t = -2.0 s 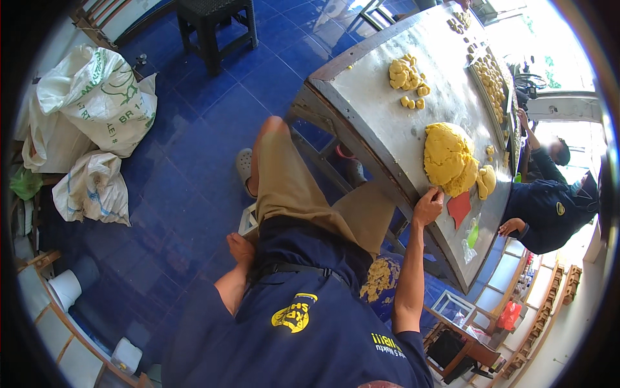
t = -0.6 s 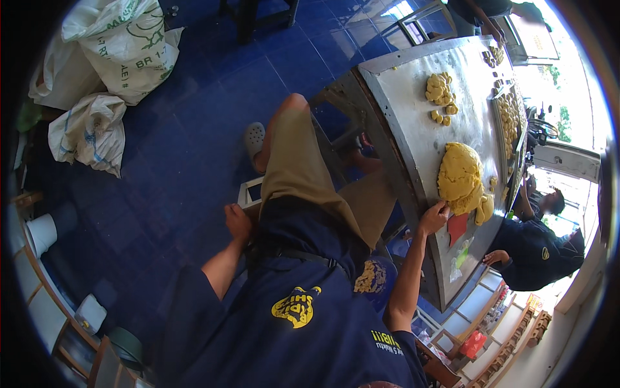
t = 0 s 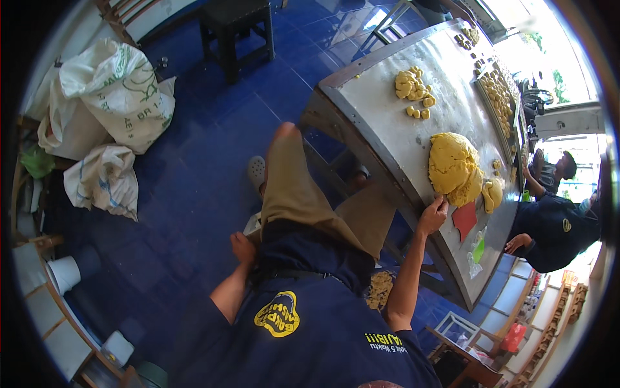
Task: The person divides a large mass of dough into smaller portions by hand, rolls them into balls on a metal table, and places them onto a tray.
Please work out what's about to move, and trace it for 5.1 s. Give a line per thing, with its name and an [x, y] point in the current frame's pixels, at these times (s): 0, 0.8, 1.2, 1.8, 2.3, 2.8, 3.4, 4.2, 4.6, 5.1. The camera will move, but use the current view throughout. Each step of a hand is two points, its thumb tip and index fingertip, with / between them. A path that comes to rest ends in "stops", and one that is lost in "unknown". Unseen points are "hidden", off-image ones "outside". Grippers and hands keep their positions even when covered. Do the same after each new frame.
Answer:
left hand: [238, 231]/[239, 234] [226, 207]/[222, 211] [347, 94]/[349, 88] [413, 119]/[423, 102] [412, 100]/[421, 90] [417, 100]/[417, 93] [411, 118]/[411, 108] [408, 103]/[408, 97] [401, 105]/[401, 100] [401, 107]/[398, 106]
right hand: [442, 197]/[438, 197] [432, 197]/[426, 199] [429, 195]/[424, 197] [426, 191]/[424, 193] [423, 188]/[420, 192] [424, 192]/[421, 195] [430, 195]/[436, 196] [424, 190]/[445, 187] [417, 164]/[458, 198] [429, 179]/[472, 192]

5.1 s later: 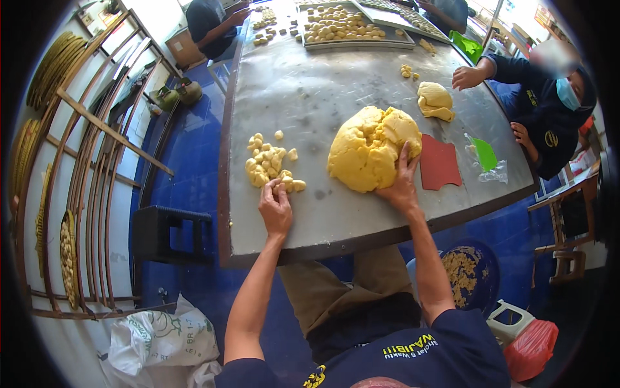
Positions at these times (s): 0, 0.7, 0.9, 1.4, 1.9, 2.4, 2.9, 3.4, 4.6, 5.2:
small pale dough ball: hidden hidden hidden hidden [314, 217] [299, 214] [301, 213] [302, 212] [338, 210] [344, 220]
left hand: [281, 184]/[280, 182] [320, 211]/[310, 206] [326, 178]/[314, 174] [323, 191]/[316, 184] [311, 217]/[303, 210] [299, 215]/[295, 206] [298, 213]/[297, 207] [297, 211]/[297, 206] [348, 212]/[345, 208] [361, 221]/[351, 213]
right hand: [372, 187]/[413, 140] [398, 186]/[403, 168] [399, 194]/[402, 179] [403, 192]/[402, 174] [405, 195]/[408, 177] [415, 207]/[406, 188] [420, 200]/[412, 188] [353, 238]/[337, 234] [349, 219]/[340, 208] [352, 217]/[353, 196]

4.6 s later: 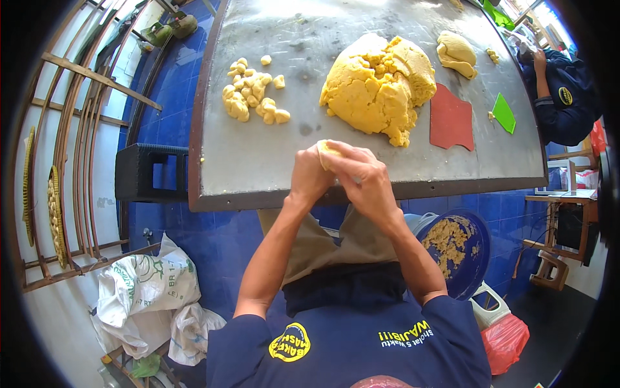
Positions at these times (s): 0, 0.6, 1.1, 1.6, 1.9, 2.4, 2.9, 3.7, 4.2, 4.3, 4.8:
small pale dough ball: [327, 152] [334, 166] [314, 153] [306, 155] [300, 156] [302, 156] [289, 66] [295, 65] stops
left hand: [339, 156]/[336, 151] [354, 169]/[343, 158] [331, 143]/[335, 154] [320, 154]/[314, 153] [293, 149]/[292, 146] [297, 134]/[294, 129] [283, 86]/[278, 68] [312, 120]/[303, 110] [309, 123]/[301, 117] [308, 128]/[300, 124] [288, 152]/[285, 149]
right hand: [339, 165]/[330, 151] [343, 163]/[348, 139] [399, 136]/[405, 113] [409, 149]/[413, 132] [404, 143]/[410, 126] [406, 144]/[409, 131] [401, 144]/[413, 126] [410, 151]/[412, 134] [432, 152]/[428, 132] [427, 163]/[423, 142] [434, 174]/[428, 157]

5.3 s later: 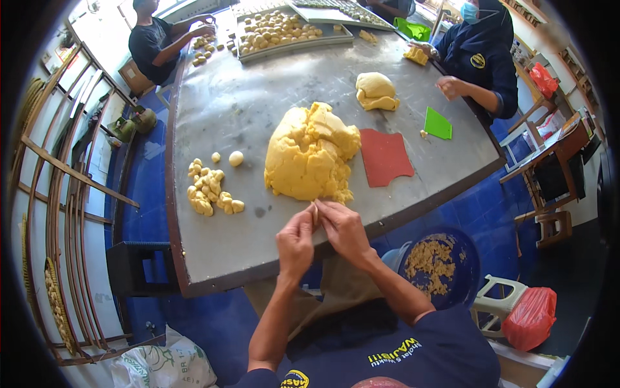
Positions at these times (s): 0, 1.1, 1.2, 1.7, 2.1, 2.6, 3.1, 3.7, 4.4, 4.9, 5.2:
small pale dough ball: [314, 213] hidden hidden [263, 231] [259, 232] [264, 242] [242, 139] stops
left hand: [303, 212]/[311, 210] [290, 217]/[297, 227] [272, 219]/[284, 222] [267, 227]/[265, 225] [240, 197]/[242, 202] [260, 243]/[259, 224] [242, 213]/[236, 202] [245, 208]/[246, 200] [265, 200]/[250, 193] [257, 199]/[251, 195] [259, 209]/[253, 204]
right hand: [322, 219]/[316, 201] [338, 190]/[338, 164] [340, 189]/[341, 164] [344, 207]/[344, 189] [344, 203]/[345, 187] [348, 201]/[351, 181] [355, 200]/[350, 183] [356, 198]/[349, 186] [357, 192]/[351, 182] [376, 210]/[363, 191] [336, 216]/[325, 210]

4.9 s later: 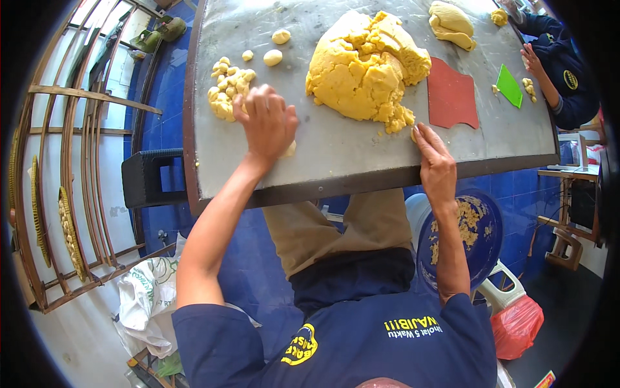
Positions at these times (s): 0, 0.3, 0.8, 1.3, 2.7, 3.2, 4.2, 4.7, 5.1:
small pale dough ball: [290, 148] [291, 146] [294, 141] [323, 144] hidden [289, 49] stops
left hand: [290, 107]/[283, 101] [291, 119]/[284, 113] [284, 133]/[288, 132] [334, 144]/[332, 138] [307, 144]/[306, 141] [270, 108]/[272, 113] [283, 99]/[281, 81] [300, 140]/[284, 141] [305, 112]/[295, 105]
right hand: [427, 152]/[418, 125] [381, 145]/[370, 135] [357, 179]/[339, 160] [338, 155]/[328, 139] [404, 131]/[403, 113] [401, 125]/[403, 111] [400, 126]/[402, 110] [400, 129]/[396, 114] [421, 122]/[417, 100]

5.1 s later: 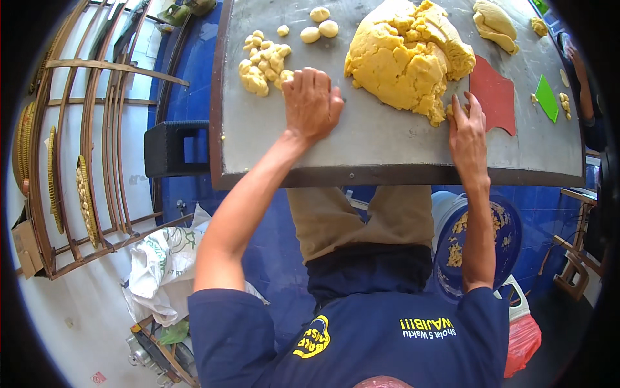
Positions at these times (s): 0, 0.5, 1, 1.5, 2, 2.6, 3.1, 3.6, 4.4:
small pale dough ball: hidden [316, 141] [322, 126] [351, 126] [362, 133] [375, 149] [351, 137] [326, 126] [326, 128]
left hand: [339, 94]/[329, 86] [337, 93]/[326, 85] [327, 124]/[310, 111] [337, 117]/[341, 112] [374, 131]/[371, 127] [388, 147]/[382, 137] [348, 113]/[359, 126] [332, 120]/[326, 119] [321, 126]/[316, 113]
right hand: [457, 118]/[455, 95] [444, 123]/[438, 107] [453, 153]/[444, 122] [434, 136]/[435, 110] [376, 145]/[367, 123] [377, 144]/[377, 111] [426, 114]/[436, 91] [435, 125]/[436, 106] [428, 124]/[446, 98]

